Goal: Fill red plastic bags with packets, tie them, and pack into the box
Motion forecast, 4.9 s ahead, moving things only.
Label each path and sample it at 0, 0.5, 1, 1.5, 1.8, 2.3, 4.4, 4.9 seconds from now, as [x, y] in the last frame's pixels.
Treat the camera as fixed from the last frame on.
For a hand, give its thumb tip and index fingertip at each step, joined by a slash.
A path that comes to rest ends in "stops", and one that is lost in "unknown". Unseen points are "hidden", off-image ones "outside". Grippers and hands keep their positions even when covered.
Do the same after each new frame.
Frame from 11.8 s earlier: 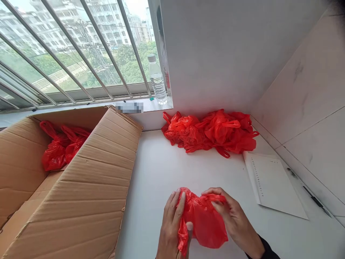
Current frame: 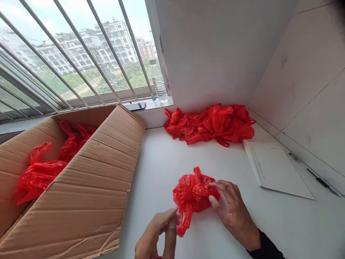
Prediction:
red plastic bag with packets: [194, 194] [200, 200] [208, 205] [205, 204] [199, 206] [200, 207] [187, 214] [188, 215]
right hand: [211, 197]/[208, 186] [231, 189]/[228, 181] [229, 190]/[226, 188] [230, 205]/[223, 193] [219, 212]/[218, 218] [220, 200]/[211, 189] [197, 214]/[192, 207] [196, 220]/[187, 215]

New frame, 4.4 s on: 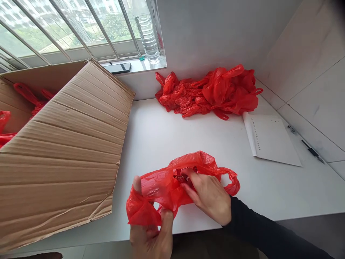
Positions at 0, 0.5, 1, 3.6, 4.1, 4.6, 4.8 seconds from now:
red plastic bag with packets: [178, 184] [179, 185] [185, 188] hidden [213, 201] [208, 192] [210, 193]
left hand: [166, 198]/[128, 183] [169, 201]/[129, 187] [170, 202]/[151, 185] unknown
right hand: [188, 183]/[183, 177] [187, 188]/[178, 184] [204, 184]/[198, 188] unknown

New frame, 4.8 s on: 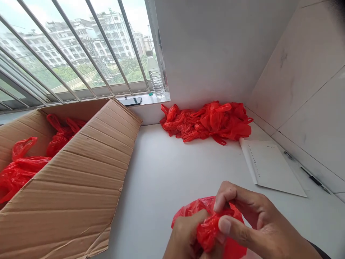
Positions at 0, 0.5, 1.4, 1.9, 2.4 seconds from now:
red plastic bag with packets: [209, 224] [214, 225] [201, 229] [199, 235] [188, 206]
left hand: [234, 237]/[209, 248] [199, 203]/[209, 210] [189, 219]/[194, 222] [188, 231]/[188, 200] [172, 229]/[170, 196]
right hand: [219, 222]/[220, 220] [221, 207]/[229, 212] [204, 209]/[192, 194] unknown

